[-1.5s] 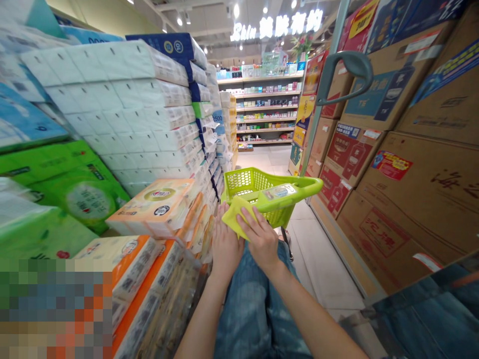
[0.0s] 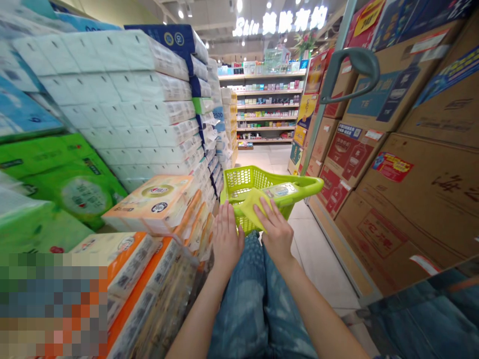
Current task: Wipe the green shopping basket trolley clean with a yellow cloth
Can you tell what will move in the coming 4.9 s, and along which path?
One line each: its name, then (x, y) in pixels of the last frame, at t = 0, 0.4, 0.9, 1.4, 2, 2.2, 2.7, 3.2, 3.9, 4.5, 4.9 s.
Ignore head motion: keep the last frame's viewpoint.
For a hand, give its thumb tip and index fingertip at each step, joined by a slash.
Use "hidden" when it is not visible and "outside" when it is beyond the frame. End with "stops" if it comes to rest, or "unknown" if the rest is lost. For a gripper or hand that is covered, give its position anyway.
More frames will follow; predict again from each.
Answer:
yellow cloth: (254, 206) (243, 211) (268, 200) (255, 207) (235, 214) (264, 204) (236, 214) (235, 213) (230, 215) (257, 205) (268, 202)
right hand: (270, 223)/(254, 205) (255, 227)/(240, 210) (283, 220)/(269, 198) (271, 224)/(254, 207) (251, 227)/(234, 213) (280, 222)/(263, 202) (250, 229)/(234, 214) (248, 227)/(235, 212) (245, 231)/(230, 213) (266, 225)/(256, 203) (284, 222)/(270, 199)

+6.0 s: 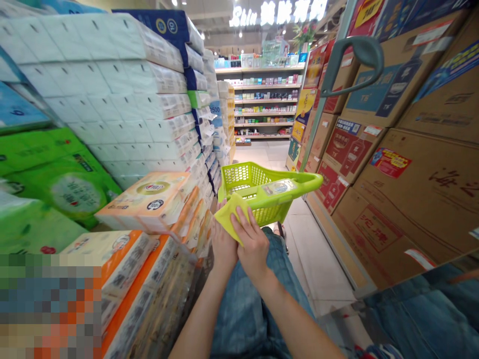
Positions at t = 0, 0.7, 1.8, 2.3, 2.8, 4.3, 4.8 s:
yellow cloth: (230, 213) (233, 213) (257, 202) (254, 205) (241, 210) (272, 195) (296, 192)
left hand: (237, 225)/(231, 204) (240, 225)/(232, 204) (241, 223)/(228, 204) (239, 224)/(226, 204) (232, 225)/(220, 206) (256, 217)/(253, 194) (256, 219)/(254, 196)
right hand: (247, 231)/(232, 213) (248, 230)/(234, 213) (270, 226)/(258, 201) (269, 225)/(253, 204) (261, 226)/(243, 209) (280, 214)/(270, 192) (298, 213)/(298, 189)

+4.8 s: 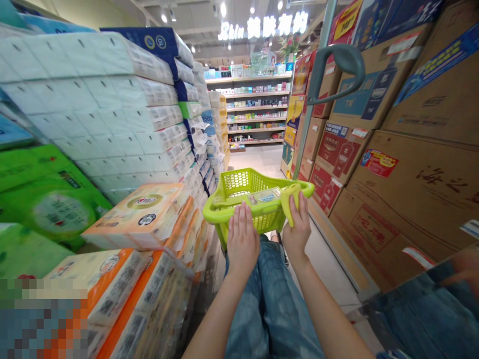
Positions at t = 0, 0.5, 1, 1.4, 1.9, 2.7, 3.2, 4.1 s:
yellow cloth: (290, 198) (296, 201) (280, 207) (261, 215) (291, 203) (263, 212) (286, 204) (274, 209)
right hand: (294, 220)/(291, 195) (299, 222)/(297, 200) (287, 224)/(281, 206) (268, 231)/(262, 213) (292, 224)/(294, 201) (272, 229)/(263, 210) (289, 225)/(287, 201) (282, 228)/(271, 210)

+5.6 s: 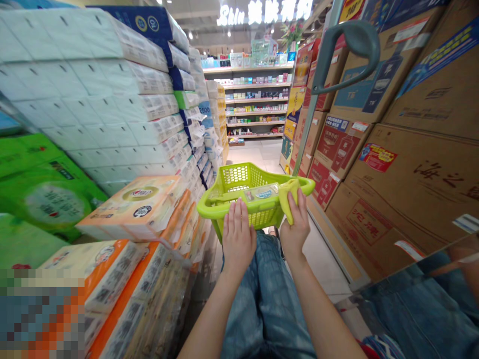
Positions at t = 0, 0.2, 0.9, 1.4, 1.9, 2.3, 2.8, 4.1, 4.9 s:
yellow cloth: (287, 194) (256, 208) (256, 208) (263, 204) (285, 195) (280, 197) (261, 205) (271, 200) (293, 193)
right hand: (292, 218)/(290, 192) (269, 225)/(255, 208) (268, 224)/(254, 209) (271, 223)/(261, 203) (289, 219)/(286, 193) (289, 218)/(281, 196) (275, 222)/(260, 205) (283, 218)/(270, 201) (298, 216)/(295, 191)

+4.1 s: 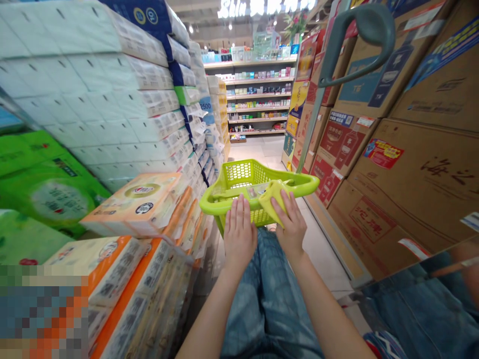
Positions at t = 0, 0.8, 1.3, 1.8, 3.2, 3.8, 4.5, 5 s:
yellow cloth: (272, 197) (296, 190) (273, 198) (254, 205) (255, 205) (271, 198) (294, 192) (262, 204)
right hand: (285, 216)/(272, 198) (300, 213)/(298, 188) (283, 218)/(273, 199) (265, 222)/(252, 208) (265, 224)/(254, 206) (278, 220)/(272, 196) (294, 215)/(296, 191) (274, 219)/(262, 204)

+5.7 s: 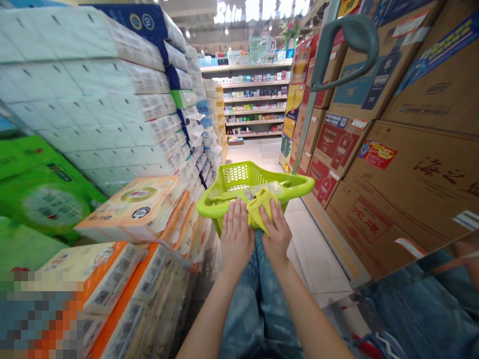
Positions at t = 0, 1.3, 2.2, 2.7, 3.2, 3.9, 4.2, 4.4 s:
yellow cloth: (260, 207) (284, 197) (257, 208) (293, 195) (264, 207) (263, 206) (293, 192) (258, 206)
right hand: (271, 224)/(259, 207) (284, 222)/(284, 197) (268, 229)/(258, 209) (297, 220)/(296, 193) (277, 225)/(264, 209) (274, 223)/(261, 208) (293, 216)/(294, 192) (271, 225)/(259, 205)

